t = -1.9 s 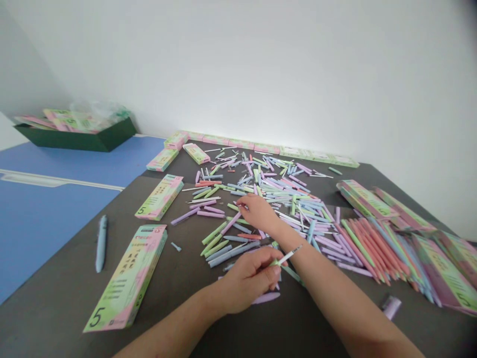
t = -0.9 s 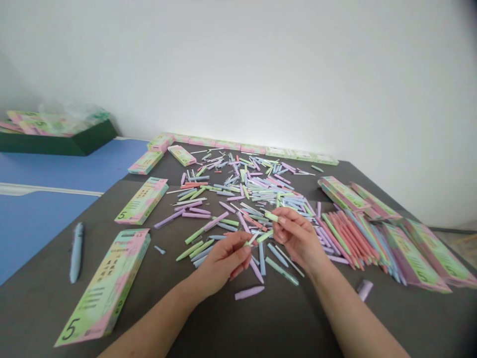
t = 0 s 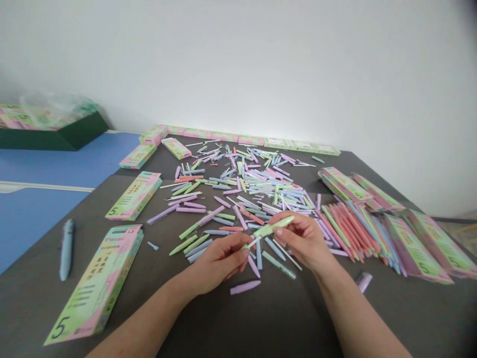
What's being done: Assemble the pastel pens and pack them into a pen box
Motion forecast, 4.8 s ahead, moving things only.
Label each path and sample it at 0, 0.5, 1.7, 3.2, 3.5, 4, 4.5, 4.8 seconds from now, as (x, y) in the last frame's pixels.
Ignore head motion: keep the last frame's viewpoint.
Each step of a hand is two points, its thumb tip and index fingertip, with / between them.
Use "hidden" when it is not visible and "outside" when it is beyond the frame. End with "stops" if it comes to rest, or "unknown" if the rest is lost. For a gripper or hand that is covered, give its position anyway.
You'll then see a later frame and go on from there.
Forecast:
green pen body with refill: (244, 249) (241, 248) (242, 250) (236, 250) (238, 248) (239, 247) (238, 243) (236, 234)
green pen front barrel: (282, 223) (278, 231) (260, 244) (257, 243) (256, 242) (253, 242) (252, 237) (255, 229)
left hand: (252, 252)/(256, 253) (246, 253)/(253, 254) (248, 255)/(254, 246) (244, 253)/(249, 249) (243, 252)/(248, 247) (243, 250)/(247, 243) (240, 245)/(246, 237) (239, 238)/(238, 222)
right hand: (275, 232)/(271, 225) (276, 238)/(276, 232) (257, 239)/(268, 258) (260, 244)/(261, 250) (262, 243)/(258, 243) (259, 238)/(264, 252) (261, 238)/(257, 238) (263, 230)/(261, 228)

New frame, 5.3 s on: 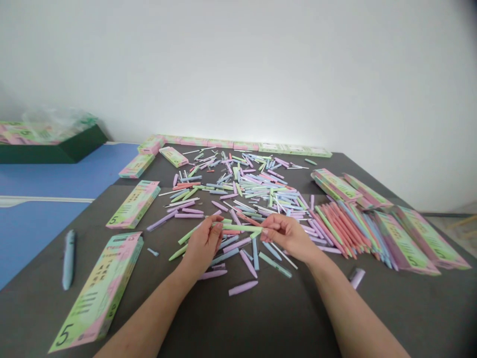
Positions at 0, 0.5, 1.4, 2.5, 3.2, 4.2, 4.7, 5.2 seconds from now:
green pen body with refill: (231, 227) (222, 226) (305, 202) (348, 209) stops
green pen front barrel: (253, 230) (244, 241) (315, 216) (359, 223) stops
pink pen barrel: (247, 220) (247, 220) (247, 220) (247, 220) (247, 220) (246, 219) (236, 221) (229, 229)
left hand: (223, 224)/(225, 224) (219, 220)/(216, 217) (221, 222)/(217, 213) (221, 224)/(220, 217) (221, 224)/(220, 218) (210, 220)/(207, 211) (230, 231)/(228, 209) (222, 230)/(228, 219)
right hand: (261, 231)/(263, 231) (254, 253)/(249, 254) (316, 219)/(315, 222) (276, 218)/(269, 218) (261, 215)/(261, 214) (252, 221)/(255, 225) (243, 229)/(240, 232) (238, 242)/(233, 240)

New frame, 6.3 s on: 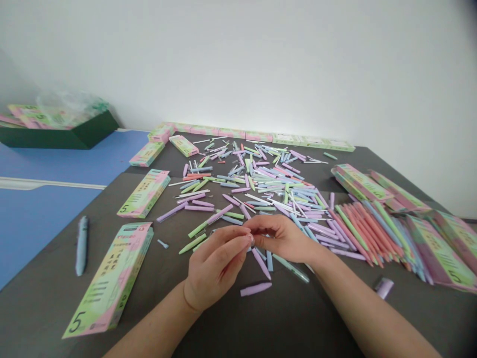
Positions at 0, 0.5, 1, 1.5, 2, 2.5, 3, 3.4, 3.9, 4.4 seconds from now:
pink pen barrel: (249, 239) (239, 224) (227, 212) (224, 211) (224, 211) (224, 211) (231, 215) (242, 224) (247, 228) (247, 226)
white pen refill: hidden hidden hidden hidden (223, 241) (272, 216) (266, 226) (260, 233) (253, 234) (256, 231)
left hand: (243, 249)/(254, 242) (234, 225)/(229, 219) (212, 204)/(204, 205) (210, 203)/(203, 205) (211, 203)/(203, 205) (213, 204)/(205, 207) (217, 207)/(209, 208) (228, 214)/(223, 213) (230, 220)/(227, 216) (231, 217)/(230, 212)
right hand: (249, 240)/(241, 235) (249, 230)/(242, 229) (258, 222)/(249, 224) (231, 240)/(227, 243) (238, 235)/(240, 236) (284, 223)/(277, 220) (278, 231)/(273, 228) (270, 237)/(264, 237) (267, 240)/(262, 244) (273, 236)/(269, 236)

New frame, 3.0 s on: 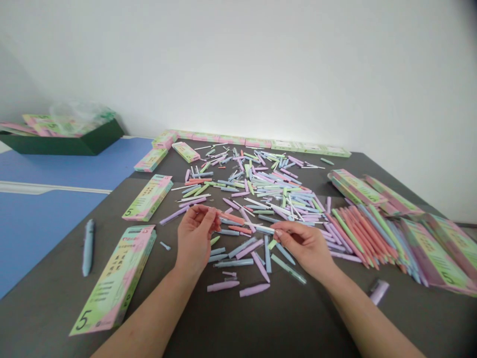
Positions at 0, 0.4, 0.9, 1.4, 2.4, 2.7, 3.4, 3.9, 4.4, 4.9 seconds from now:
pink pen barrel: (231, 218) (242, 227) (246, 230) (247, 228) (263, 240) (257, 245) (231, 227) stops
white pen refill: (265, 229) (259, 235) (252, 236) (255, 233) (283, 228) (265, 234) (236, 216) stops
left hand: (218, 210)/(211, 211) (228, 217)/(224, 216) (230, 222)/(227, 219) (231, 219)/(230, 214) (259, 249)/(263, 249) (263, 248)/(264, 256) (237, 220)/(245, 227) (233, 218)/(247, 230) stops
right hand: (275, 233)/(271, 230) (268, 239)/(262, 239) (265, 242)/(261, 246) (271, 238)/(267, 238) (291, 226)/(284, 226) (272, 228)/(266, 233) (240, 169)/(231, 165) (226, 171)/(219, 173) (224, 170)/(216, 169) (218, 174)/(208, 171)

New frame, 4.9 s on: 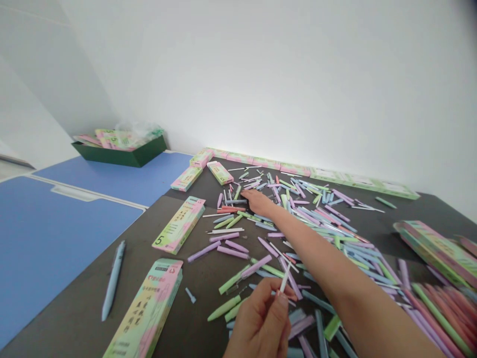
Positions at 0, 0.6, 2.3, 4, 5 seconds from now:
right hand: (252, 200)/(240, 195) (265, 194)/(260, 187) (262, 193)/(258, 185) (251, 194)/(248, 191) (250, 195)/(251, 190)

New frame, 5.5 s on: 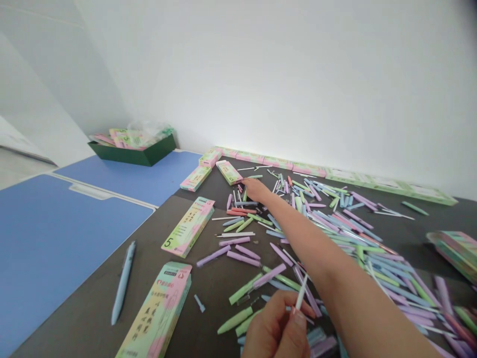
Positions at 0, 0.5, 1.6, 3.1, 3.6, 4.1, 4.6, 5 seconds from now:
pink pen barrel: (298, 313) (297, 313) (297, 309) outside outside outside (332, 350) (317, 338)
white pen refill: (302, 295) (302, 294) (301, 292) outside outside outside (346, 334) (330, 319)
right hand: (245, 187)/(240, 184) (255, 192)/(252, 192) (271, 194)/(267, 191) outside outside outside (363, 329)/(347, 323) (298, 295)/(298, 298)

